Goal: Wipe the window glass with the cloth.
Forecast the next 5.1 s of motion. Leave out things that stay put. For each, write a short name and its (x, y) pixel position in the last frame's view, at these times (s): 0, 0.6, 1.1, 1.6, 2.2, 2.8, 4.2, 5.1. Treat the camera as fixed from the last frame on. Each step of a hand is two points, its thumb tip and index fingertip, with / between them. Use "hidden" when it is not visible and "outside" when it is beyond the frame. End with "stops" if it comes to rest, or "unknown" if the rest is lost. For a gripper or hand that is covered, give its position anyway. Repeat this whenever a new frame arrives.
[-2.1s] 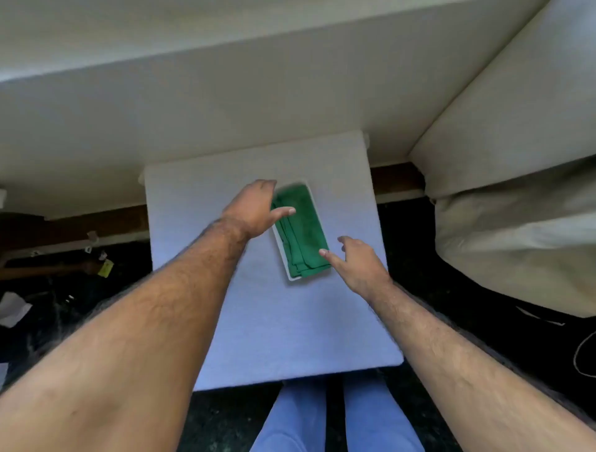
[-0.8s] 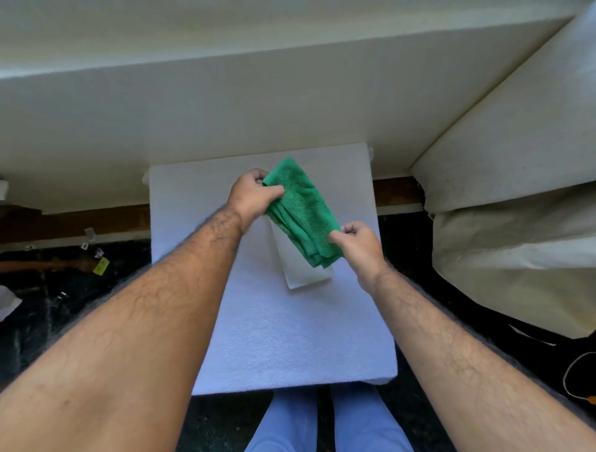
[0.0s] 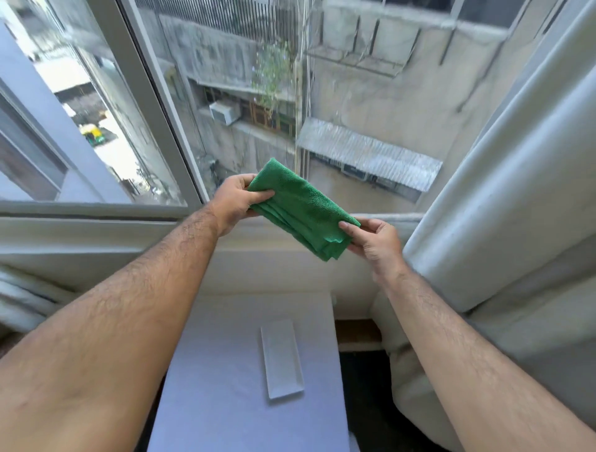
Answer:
folded green cloth: (302, 209) outside outside outside outside outside outside outside
left hand: (272, 196)/(273, 183) outside unknown
right hand: (340, 227)/(341, 221) outside outside unknown

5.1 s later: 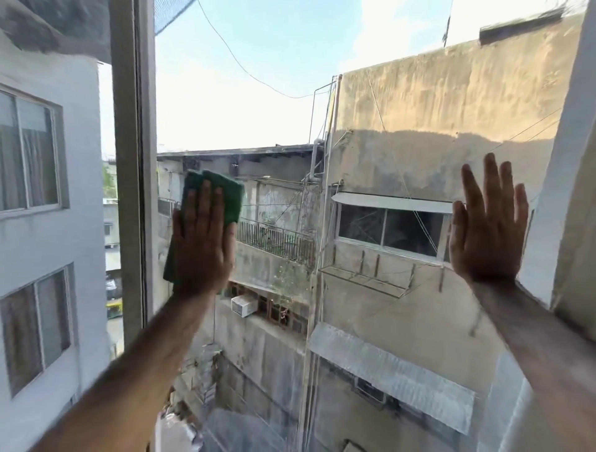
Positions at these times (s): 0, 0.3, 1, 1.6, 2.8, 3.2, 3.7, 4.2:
folded green cloth: (203, 229) (261, 157) (231, 218) (338, 279) (285, 246) (298, 248) (293, 246) (260, 298)
left hand: (230, 223)/(217, 191) (288, 136)/(262, 110) (254, 203)/(234, 173) (368, 293)/(376, 258) (316, 229)/(305, 199) (305, 213)/(273, 180) (299, 209)/(279, 200) (223, 264)/(221, 261)
right hand: (465, 199)/(476, 160) (466, 198)/(478, 160) (464, 198)/(475, 160) (467, 198)/(477, 160) (466, 200)/(479, 160) (465, 200)/(476, 161) (372, 227)/(387, 198) (295, 333)/(295, 315)

